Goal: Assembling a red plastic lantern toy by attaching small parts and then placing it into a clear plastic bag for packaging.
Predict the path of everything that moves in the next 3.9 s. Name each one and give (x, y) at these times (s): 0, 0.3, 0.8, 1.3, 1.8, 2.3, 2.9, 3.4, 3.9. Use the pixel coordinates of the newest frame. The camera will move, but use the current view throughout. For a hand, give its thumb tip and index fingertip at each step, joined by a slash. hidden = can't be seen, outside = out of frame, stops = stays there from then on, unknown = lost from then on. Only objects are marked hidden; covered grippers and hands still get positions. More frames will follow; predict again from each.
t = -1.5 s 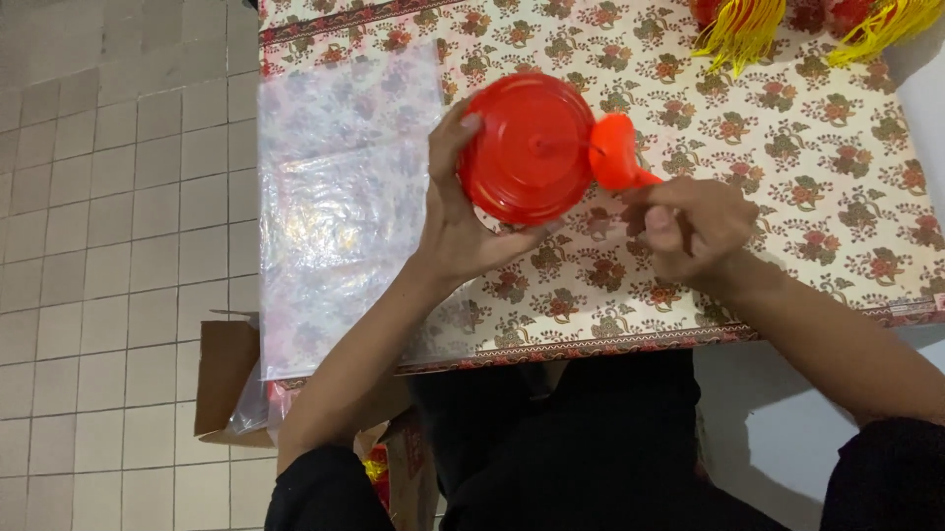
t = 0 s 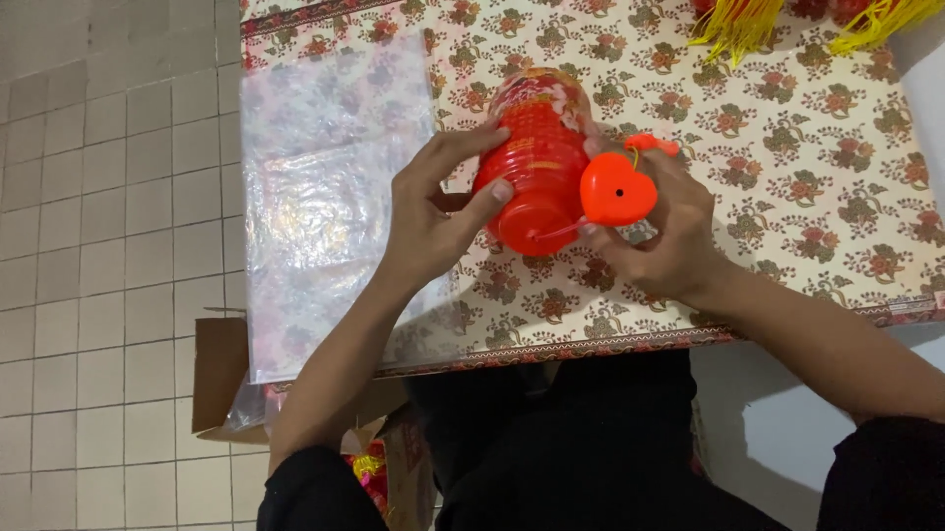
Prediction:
red lantern with yellow tassel: (537, 159) (555, 157) (542, 149) (536, 148) (550, 134) (591, 119) (692, 74) (688, 90) (583, 158)
left hand: (511, 186)/(505, 131) (541, 213)/(540, 149) (537, 197)/(521, 143) (536, 202)/(517, 145) (570, 221)/(537, 157) (530, 190)/(481, 106) (504, 165)/(497, 163) (462, 150)/(483, 159) (562, 235)/(542, 138)
right hand: (585, 218)/(593, 155) (596, 195)/(618, 141) (583, 204)/(597, 143) (582, 195)/(596, 138) (661, 142)/(633, 100) (653, 159)/(649, 83) (837, 67)/outside (843, 56)/outside (698, 96)/(620, 91)

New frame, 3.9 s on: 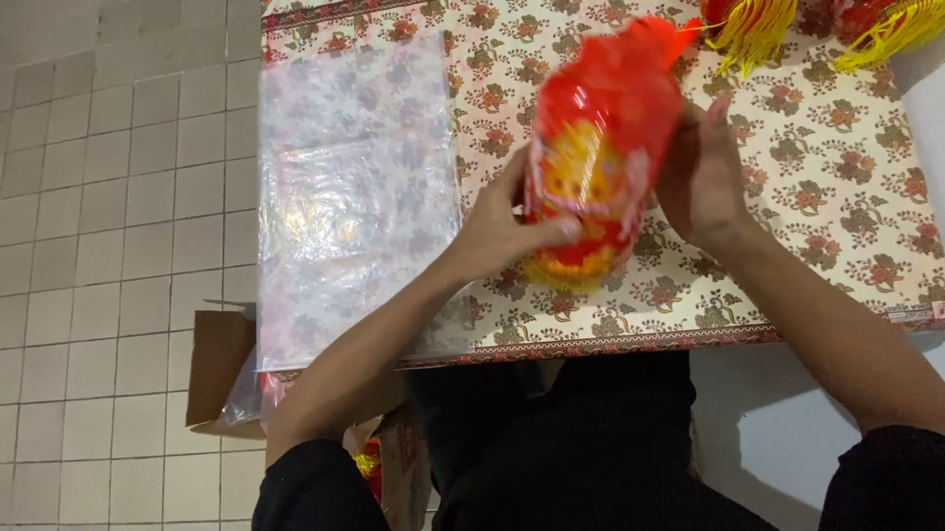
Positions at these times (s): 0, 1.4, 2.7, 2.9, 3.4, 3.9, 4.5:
red lantern with yellow tassel: (598, 159) (490, 107) (484, 101) (475, 100) (475, 99) (507, 115) (497, 115)
left hand: (577, 231)/(557, 140) (449, 146)/(495, 115) (469, 153)/(467, 111) (464, 153)/(464, 109) (469, 157)/(450, 106) (482, 176)/(494, 120) (456, 165)/(495, 118)
right hand: (713, 102)/(634, 97) (585, 228)/(604, 218) (568, 252)/(584, 253) (559, 258)/(562, 246) (562, 257)/(585, 259) (558, 247)/(587, 245) (580, 216)/(593, 200)

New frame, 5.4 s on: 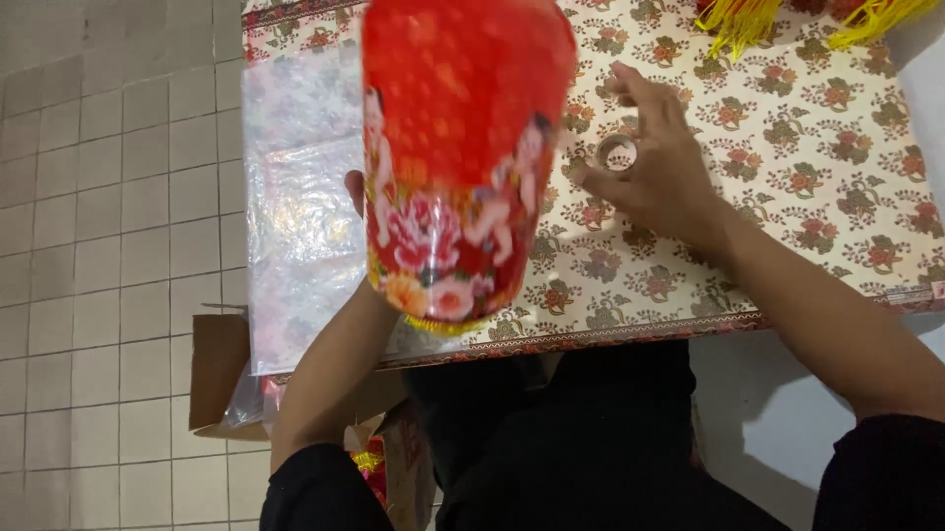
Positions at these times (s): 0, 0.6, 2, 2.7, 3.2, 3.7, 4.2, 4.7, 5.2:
red lantern with yellow tassel: (458, 155) (484, 145) (555, 123) (601, 86) (669, 57) (659, 88) (640, 231) (602, 223) (543, 199)
clear plastic bag: (325, 207) (325, 207) (325, 207) (348, 203) (361, 148) (358, 145) (365, 161) (402, 162) (403, 168)
left hand: (347, 150)/(433, 116) (381, 155)/(472, 114) (509, 181)/(506, 105) (422, 125)/(378, 99) (459, 159)/(448, 164) (451, 165)/(454, 152) (451, 165)/(463, 138) (491, 195)/(505, 167) (502, 204)/(505, 144)
right hand: (573, 169)/(611, 72) (620, 139)/(583, 148) (631, 162)/(594, 104) (629, 123)/(645, 60) (718, 69)/(743, 10) (732, 108)/(673, 22) (714, 215)/(625, 161) (642, 218)/(609, 160) (618, 165)/(585, 129)

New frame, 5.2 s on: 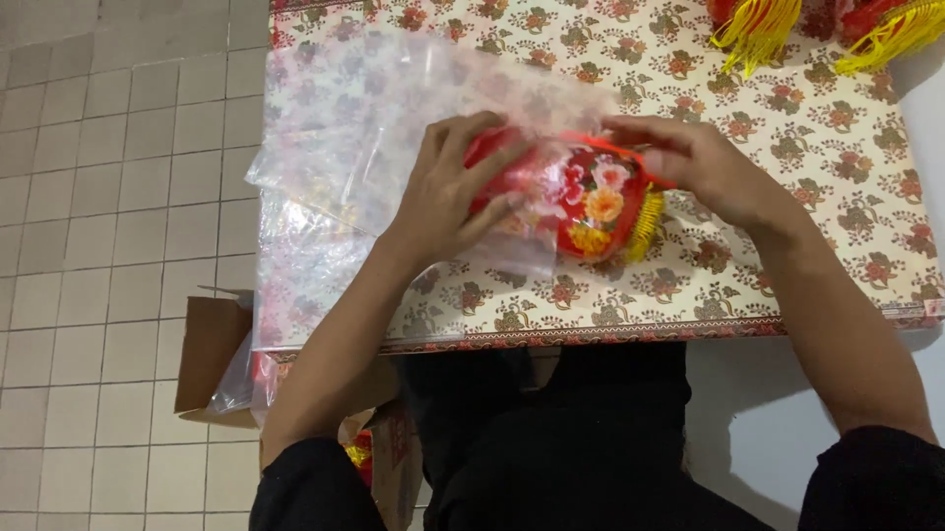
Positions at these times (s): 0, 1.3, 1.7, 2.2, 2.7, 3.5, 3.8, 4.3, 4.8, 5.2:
red lantern with yellow tassel: (558, 195) (516, 138) (518, 128) (444, 117) (452, 104) (449, 104) (439, 92) (455, 106) (469, 92) (484, 143)
clear plastic bag: (428, 150) (430, 127) (433, 119) (497, 172) (486, 151) (510, 143) (524, 105) (529, 123) (544, 89) (560, 121)
left hand: (519, 196)/(526, 138) (519, 305)/(567, 192) (538, 227)/(539, 227) (571, 305)/(562, 316) (567, 279)/(584, 234) (429, 152)/(442, 143) (424, 133)/(439, 120) (445, 150)/(462, 127) (383, 177)/(411, 147) (372, 174)/(386, 157)
right hand: (635, 164)/(602, 131) (559, 230)/(579, 126) (556, 212)/(582, 108) (529, 188)/(540, 88) (523, 183)/(530, 88) (559, 150)/(535, 88) (766, 45)/(731, 43) (574, 255)/(557, 155) (670, 115)/(657, 104) (708, 67)/(701, 68)

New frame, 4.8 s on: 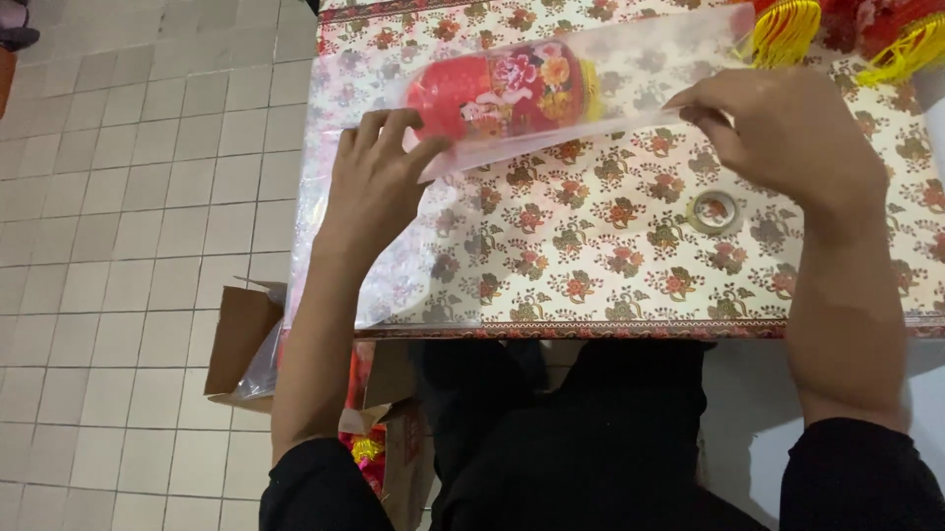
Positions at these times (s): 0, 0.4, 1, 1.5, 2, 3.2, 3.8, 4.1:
red lantern with yellow tassel: (499, 94) (511, 141) (513, 146) (527, 142) (527, 156) (598, 168) (559, 126) (585, 115)
clear plastic bag: (569, 91) (583, 120) (573, 131) (581, 127) (582, 129) (578, 125) (555, 116) (584, 112)
left hand: (416, 171)/(443, 143) (406, 167)/(420, 152) (489, 132)/(491, 80) (504, 91)/(494, 107) (544, 108)/(519, 78) (496, 90)/(598, 64) (457, 96)/(543, 62) (478, 75)/(442, 34)
right hand: (689, 119)/(677, 108) (727, 75)/(720, 75) (694, 92)/(695, 96) (712, 44)/(726, 32) (543, 184)/(548, 117) (601, 56)/(528, 64) (607, 173)/(534, 78) (617, 152)/(583, 51)

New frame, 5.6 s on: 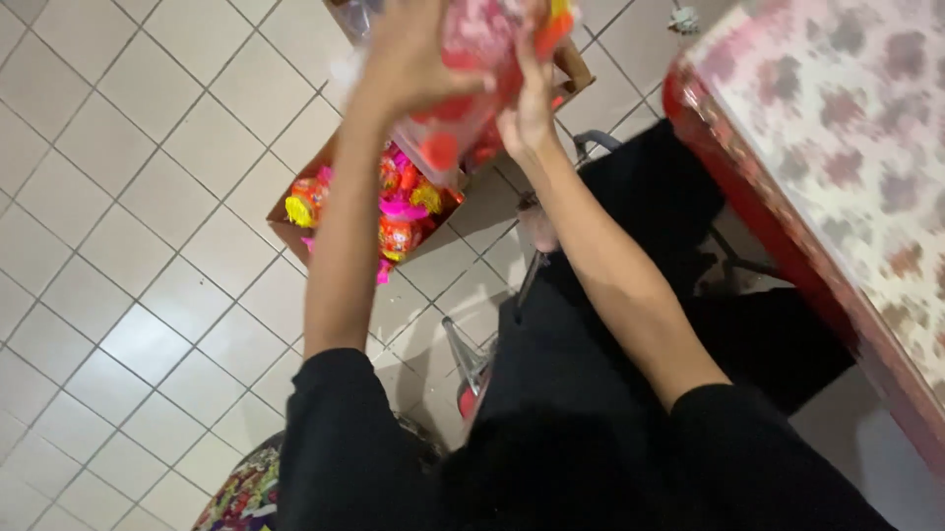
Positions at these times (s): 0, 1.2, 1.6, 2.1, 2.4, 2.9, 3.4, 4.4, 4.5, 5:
red lantern with yellow tassel: (480, 66) (472, 119) (723, 178) hidden hidden hidden hidden hidden hidden hidden
clear plastic bag: (458, 81) (457, 126) (711, 181) hidden hidden hidden hidden hidden hidden hidden
right hand: (525, 33)/outside (523, 145)/(533, 98) (847, 411)/(766, 360) outside outside outside outside outside outside outside

